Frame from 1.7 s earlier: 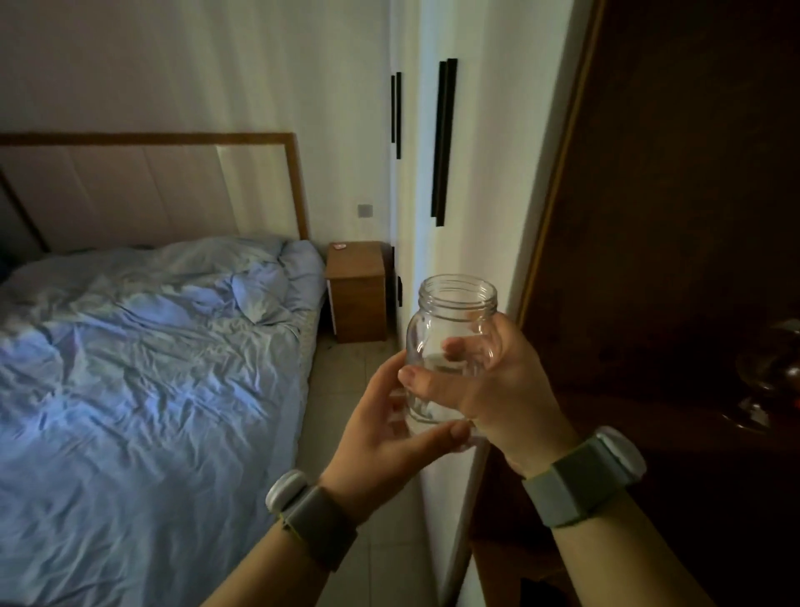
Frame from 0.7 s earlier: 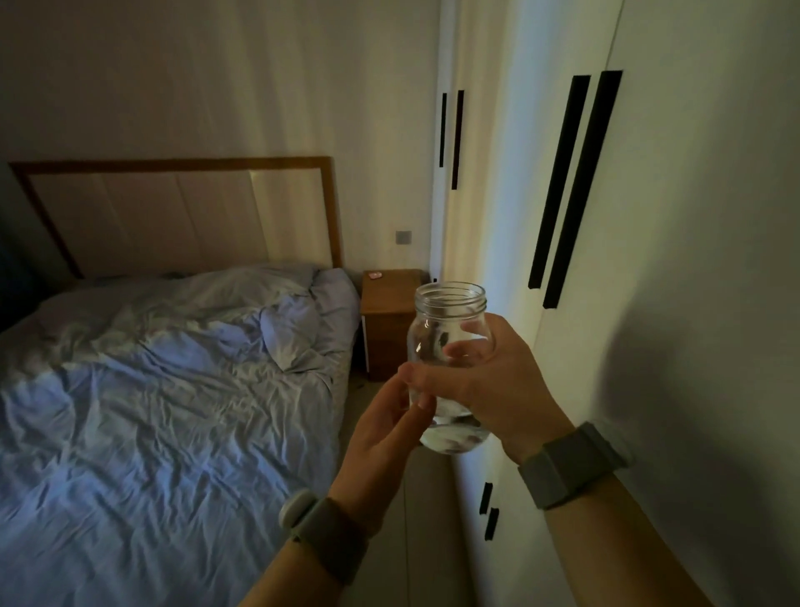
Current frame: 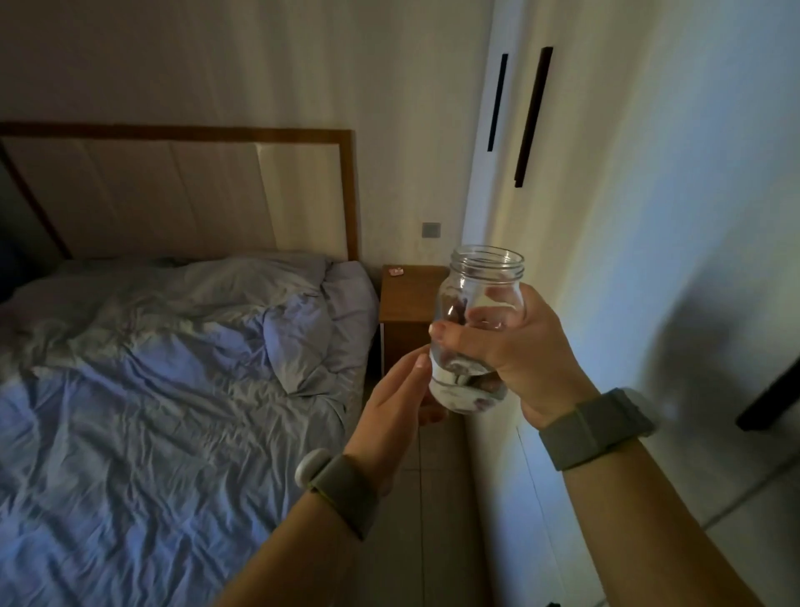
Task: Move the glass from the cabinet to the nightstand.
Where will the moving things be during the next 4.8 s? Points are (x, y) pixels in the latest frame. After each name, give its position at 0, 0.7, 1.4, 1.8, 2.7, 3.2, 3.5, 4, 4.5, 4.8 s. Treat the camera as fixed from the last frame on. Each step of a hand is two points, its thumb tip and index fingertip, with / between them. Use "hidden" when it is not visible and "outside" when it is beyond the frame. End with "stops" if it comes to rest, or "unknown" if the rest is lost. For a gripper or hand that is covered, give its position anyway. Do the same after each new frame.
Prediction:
clear glass jar: (476, 329) (447, 230) (423, 195) (415, 189) (409, 176) (391, 207) (391, 234) (391, 270) (392, 280) (392, 280)
left hand: (423, 358)/(447, 348) (417, 256)/(430, 253) (401, 211)/(410, 211) (398, 201)/(405, 202) (394, 191)/(399, 191) (379, 220)/(378, 223) (378, 240)/(380, 243) (382, 272)/(386, 268) (384, 287)/(386, 280) (382, 288)/(383, 285)
right hand: (435, 327)/(470, 296) (425, 227)/(445, 214) (404, 186)/(419, 186) (401, 186)/(413, 180) (396, 172)/(411, 168) (379, 205)/(394, 204) (379, 234)/(391, 234) (382, 274)/(387, 267) (381, 284)/(395, 275) (386, 285)/(394, 282)

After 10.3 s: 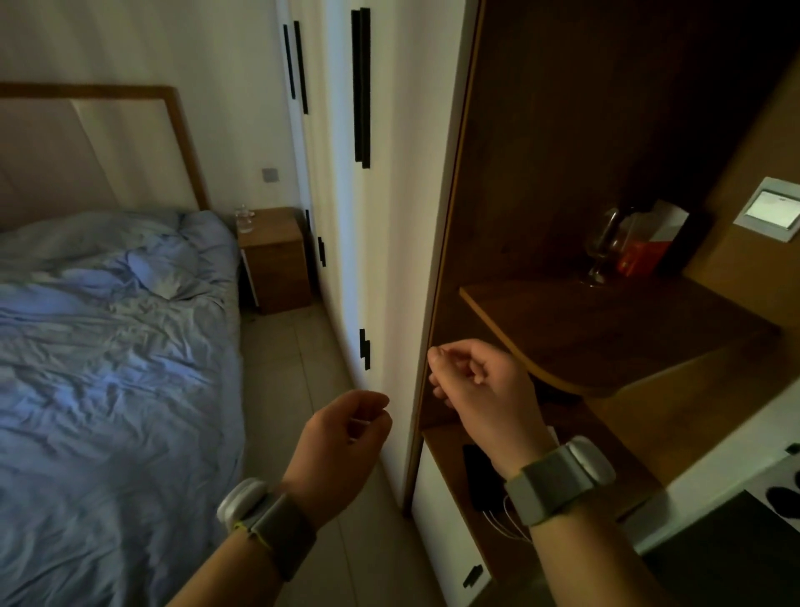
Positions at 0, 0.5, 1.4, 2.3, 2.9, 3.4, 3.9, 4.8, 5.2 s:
stemmed drinking glass: (605, 245) (605, 245) (605, 245) (614, 236) (598, 248) (527, 243) (321, 282) (88, 335) (152, 276)
left hand: (383, 418)/(386, 397) (415, 417)/(422, 397) (434, 327)/(441, 314) (588, 278)/(578, 255) (559, 279)/(551, 260) (515, 282)/(509, 265) (334, 330)/(327, 318) (109, 379)/(110, 362) (172, 311)/(171, 304)
right hand: (434, 349)/(432, 356) (459, 349)/(458, 351) (482, 285)/(479, 286) (594, 230)/(625, 228) (571, 240)/(596, 233) (504, 240)/(518, 225) (289, 291)/(318, 261) outside/(67, 312) (95, 287)/(142, 256)

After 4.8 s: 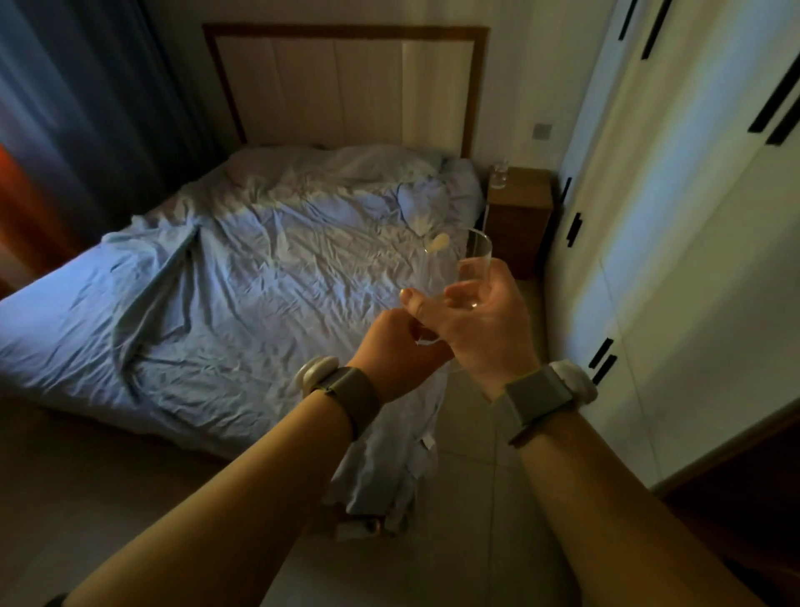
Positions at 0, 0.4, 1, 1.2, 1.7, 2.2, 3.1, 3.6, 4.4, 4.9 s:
stemmed drinking glass: (454, 285) (513, 230) (561, 209) (562, 200) (541, 203) (610, 213) (636, 174) (572, 116) (553, 85) (546, 69)
left hand: (456, 334)/(455, 315) (510, 281)/(506, 271) (554, 258)/(552, 247) (555, 251)/(554, 242) (538, 251)/(537, 242) (604, 259)/(600, 251) (628, 217)/(626, 209) (561, 154)/(558, 150) (545, 115)/(545, 111) (534, 103)/(532, 101)
right hand: (405, 289)/(455, 262) (476, 240)/(511, 216) (522, 218)/(556, 199) (524, 208)/(559, 188) (504, 212)/(542, 194) (573, 219)/(608, 202) (605, 174)/(637, 162) (552, 112)/(574, 106) (538, 85)/(551, 79) (531, 74)/(544, 69)

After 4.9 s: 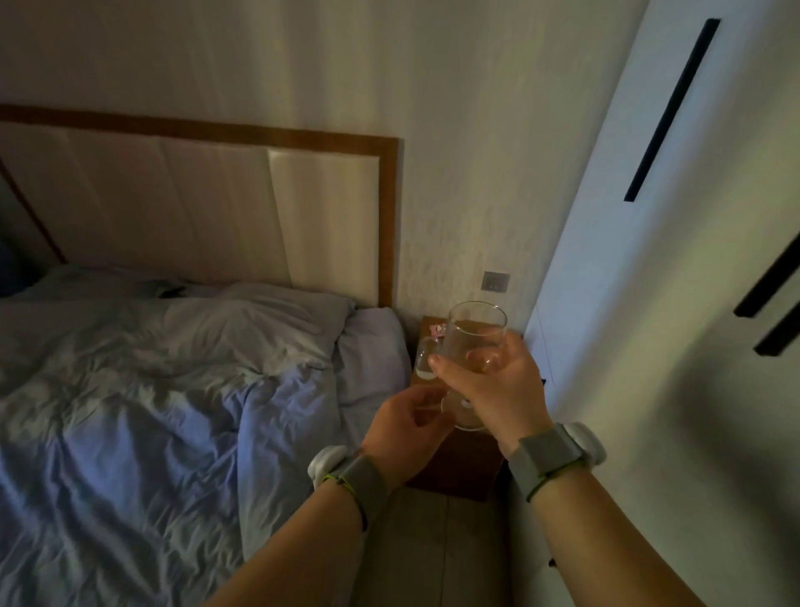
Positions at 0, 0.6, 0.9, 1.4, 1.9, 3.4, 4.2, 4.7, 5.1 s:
clear glass jar: (428, 358) (428, 358) (428, 358) (428, 358) (428, 358) (428, 358) (437, 339) stops
stemmed drinking glass: (472, 360) (478, 273) (469, 257) (453, 248) (447, 275) (444, 315) stops
left hand: (450, 412)/(447, 390) (465, 308)/(460, 297) (457, 289)/(453, 280) (440, 267)/(439, 261) (435, 289)/(436, 283) (421, 348)/(421, 355) (429, 323)/(431, 337) (428, 327)/(428, 332) (428, 306)/(428, 311)
right hand: (432, 359)/(470, 334) (452, 268)/(478, 256) (446, 250)/(467, 241) (435, 246)/(451, 239) (434, 273)/(447, 269) (441, 341)/(446, 349) (439, 327)/(441, 333) (448, 320)/(449, 327) (451, 296)/(448, 300)

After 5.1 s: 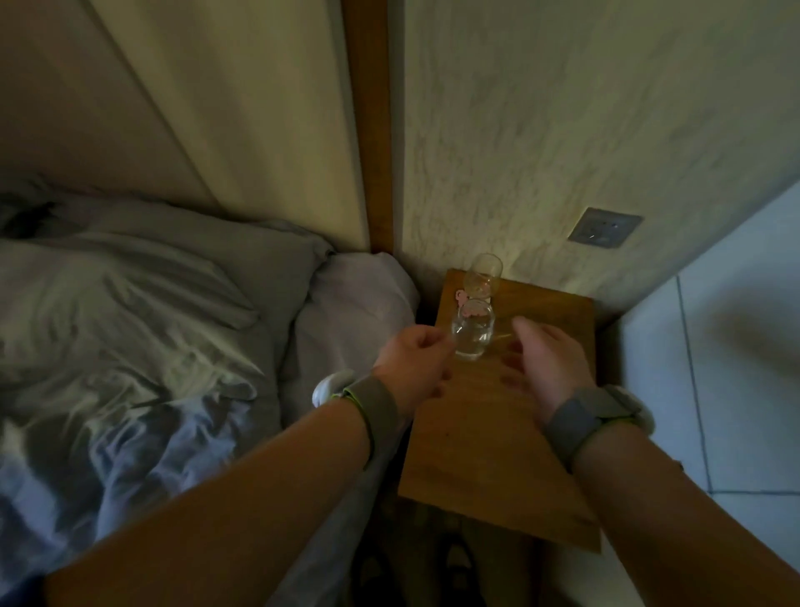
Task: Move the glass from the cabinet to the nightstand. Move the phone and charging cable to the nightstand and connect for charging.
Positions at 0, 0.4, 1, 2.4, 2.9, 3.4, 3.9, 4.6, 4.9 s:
left hand: (451, 340)/(451, 341) (385, 514)/(389, 487) unknown
right hand: (515, 319)/(505, 326) (474, 444)/(459, 451) unknown

